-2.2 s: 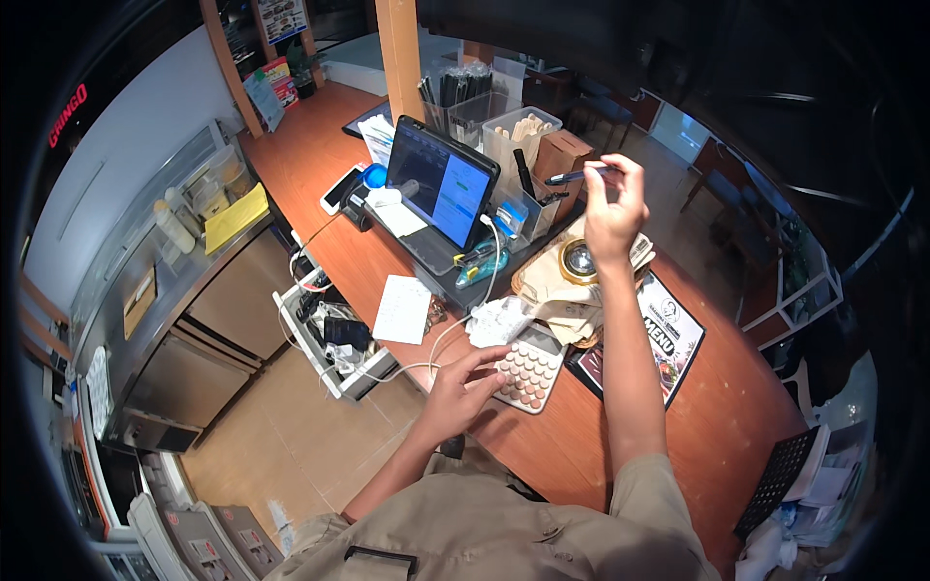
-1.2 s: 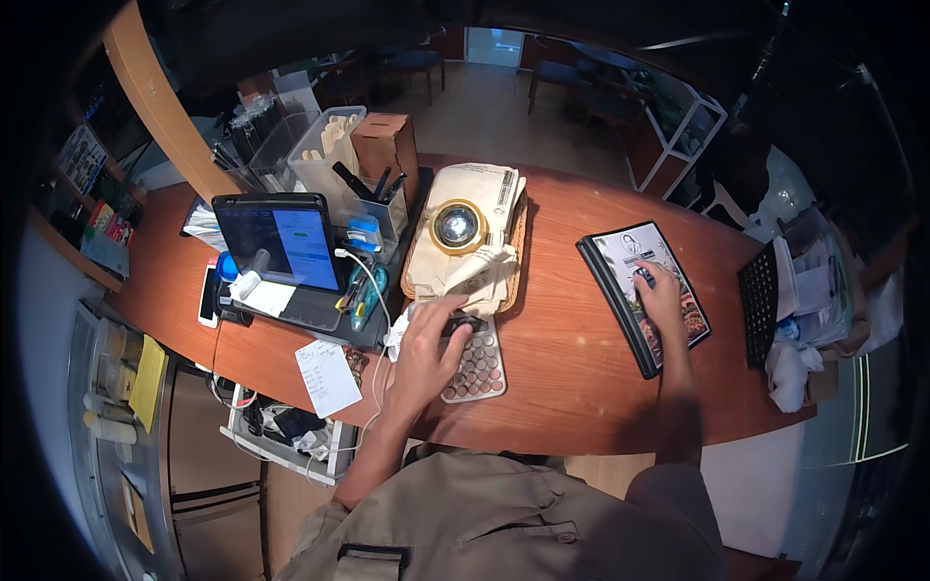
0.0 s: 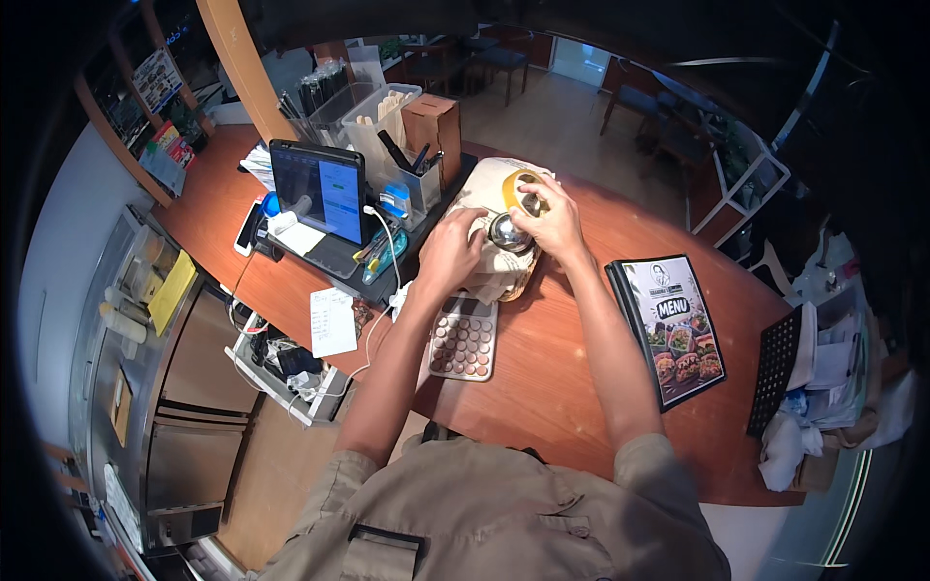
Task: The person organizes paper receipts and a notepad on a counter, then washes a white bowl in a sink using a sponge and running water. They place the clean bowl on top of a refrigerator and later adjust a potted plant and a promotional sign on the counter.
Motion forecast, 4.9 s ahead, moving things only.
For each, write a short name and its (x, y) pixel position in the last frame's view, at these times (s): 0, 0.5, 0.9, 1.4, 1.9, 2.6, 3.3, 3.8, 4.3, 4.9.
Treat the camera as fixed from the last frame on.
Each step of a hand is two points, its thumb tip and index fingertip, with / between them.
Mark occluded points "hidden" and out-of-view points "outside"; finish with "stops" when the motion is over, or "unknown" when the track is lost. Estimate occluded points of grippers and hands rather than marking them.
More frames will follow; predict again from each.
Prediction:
roll of yellowish tape: (526, 192) (579, 361) stops
silver call bell: (509, 232) (515, 223) (554, 342) (538, 377) stops
bunch of printed brown napkins: hidden hidden hidden (473, 256) (549, 191) (575, 245) (571, 238) (633, 246) (623, 294) (610, 297)
left hand: (484, 229)/(484, 214) (511, 211)/(509, 208) (544, 337)/(543, 330) (540, 377)/(540, 368) (481, 213)/(467, 178) (548, 208)/(544, 179) (545, 200)/(543, 190) (477, 264)/(487, 252) (473, 274)/(500, 257) (482, 186)/(493, 175)
right hand: (516, 213)/(525, 188) (566, 378)/(587, 337) (590, 335)/(590, 318) (488, 249)/(497, 252) (585, 153)/(576, 159) (650, 281)/(648, 245) (617, 218)/(624, 206) (666, 235)/(665, 222) (646, 286)/(647, 276) (635, 278)/(634, 269)

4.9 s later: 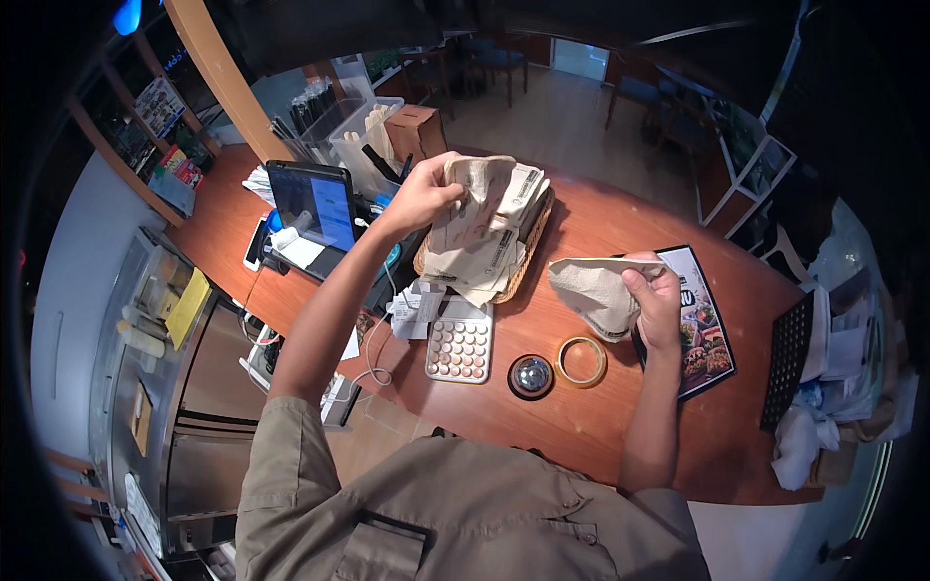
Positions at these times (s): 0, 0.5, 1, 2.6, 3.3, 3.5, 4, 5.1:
bunch of printed brown napkins: (599, 293) (527, 264) (564, 336) (409, 306) (453, 318) (455, 317) (386, 322) (433, 304)
left hand: (465, 190)/(475, 179) (492, 220)/(514, 214) (547, 329)/(557, 311) (365, 304)/(391, 287) (405, 295)/(444, 283) (415, 300)/(443, 288) (344, 322)/(364, 304) (390, 297)/(420, 283)
right hand: (623, 272)/(622, 263) (558, 231)/(554, 218) (597, 260)/(590, 260) (529, 186)/(526, 180) (425, 277)/(409, 263) (432, 267)/(416, 254) (520, 265)/(505, 252) (443, 242)/(446, 248)

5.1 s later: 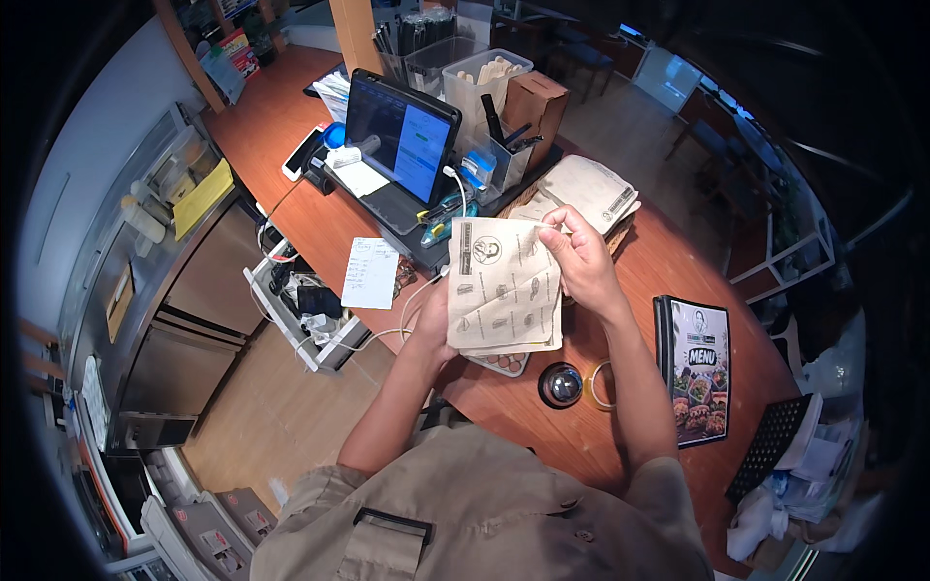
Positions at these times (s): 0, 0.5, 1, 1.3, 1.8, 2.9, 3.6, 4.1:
bunch of printed brown napkins: (504, 288) (491, 298) (440, 287) (438, 287) (495, 280) (484, 303) (479, 289) (426, 281)
left hand: (458, 262)/(491, 258) (450, 274)/(468, 266) (400, 271)/(419, 258) (401, 271)/(419, 258) (446, 267)/(471, 255) (438, 277)/(470, 263) (445, 280)/(449, 260) (395, 278)/(399, 256)
right hand: (545, 231)/(543, 237) (554, 232)/(558, 228) (537, 272)/(543, 267) (590, 213)/(594, 219) (580, 223)/(573, 225) (510, 271)/(524, 256) (540, 243)/(543, 247) (553, 272)/(555, 262)

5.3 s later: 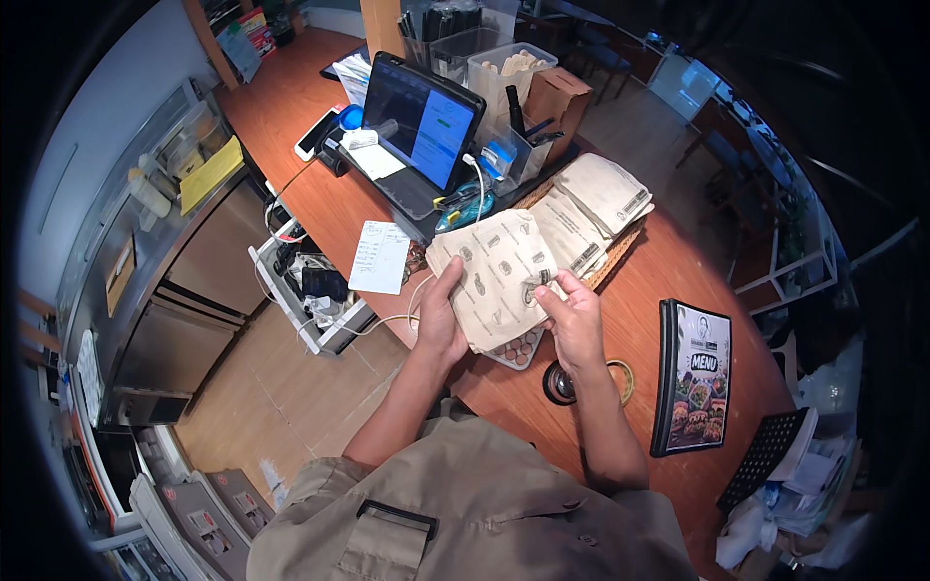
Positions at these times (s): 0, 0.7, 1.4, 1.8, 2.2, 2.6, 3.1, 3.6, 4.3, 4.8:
roll of yellowish tape: (618, 382) (618, 382) (618, 382) (618, 382) (618, 382) (618, 382) (611, 381) (582, 382) (590, 373) (568, 382)
silver call bell: (558, 383) (558, 383) (558, 383) (558, 383) (558, 383) (558, 383) (569, 385) (564, 367) (562, 362) (566, 377)
white calculator with round keys: (519, 349) (519, 349) (519, 349) (519, 349) (519, 349) (519, 349) (519, 349) (519, 349) (519, 349) (529, 314)
bunch of printed brown napkins: (496, 279) (564, 230) (569, 239) (558, 232) stops
left hand: (455, 258)/(476, 245) (539, 211)/(533, 187) (563, 234)/(567, 203) (598, 251)/(579, 203) (596, 248)/(574, 198) (599, 249)/(591, 202) (559, 404)/(587, 354) (555, 395)/(574, 345) (553, 390)/(573, 343) (529, 363)/(532, 315)
right hand: (535, 288)/(531, 268) (607, 254)/(617, 220) (594, 233)/(604, 228) (603, 190)/(615, 168) (588, 199)/(606, 172) (593, 201)/(609, 172) (588, 403)/(616, 357) (558, 404)/(613, 350) (566, 390)/(626, 347) (549, 400)/(595, 349)

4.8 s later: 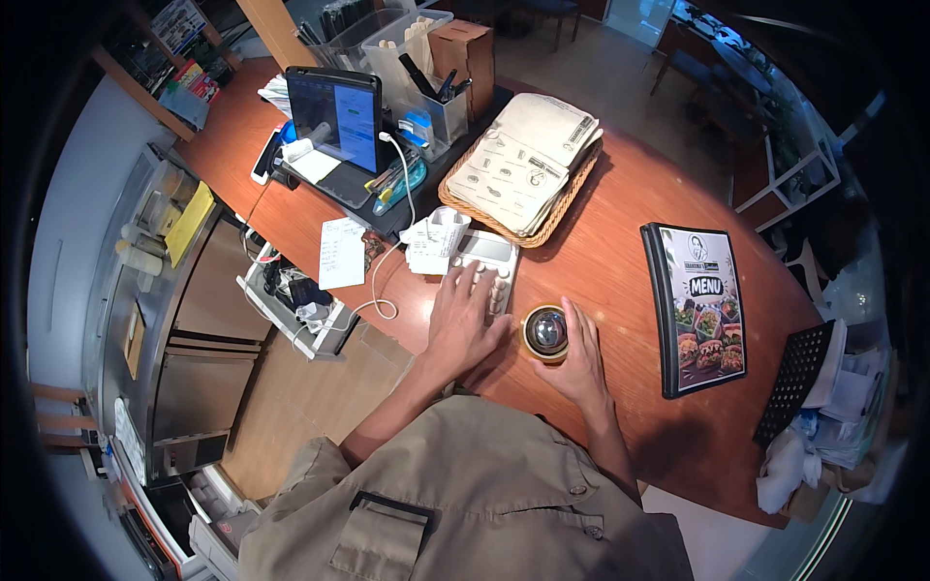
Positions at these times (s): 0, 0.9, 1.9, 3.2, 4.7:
roll of yellowish tape: (546, 334) (565, 295) (591, 276) (610, 300) (285, 301)
silver call bell: (546, 330) (563, 290) (587, 269) hidden hidden
left hand: (506, 322)/(495, 272) (499, 335)/(492, 263) (578, 267)/(590, 225) (517, 97)/(517, 93) (271, 300)/(269, 291)
right hand: (536, 357)/(570, 294) (551, 318)/(573, 271) (572, 293)/(608, 251) (598, 323)/(639, 289) (511, 301)/(512, 282)

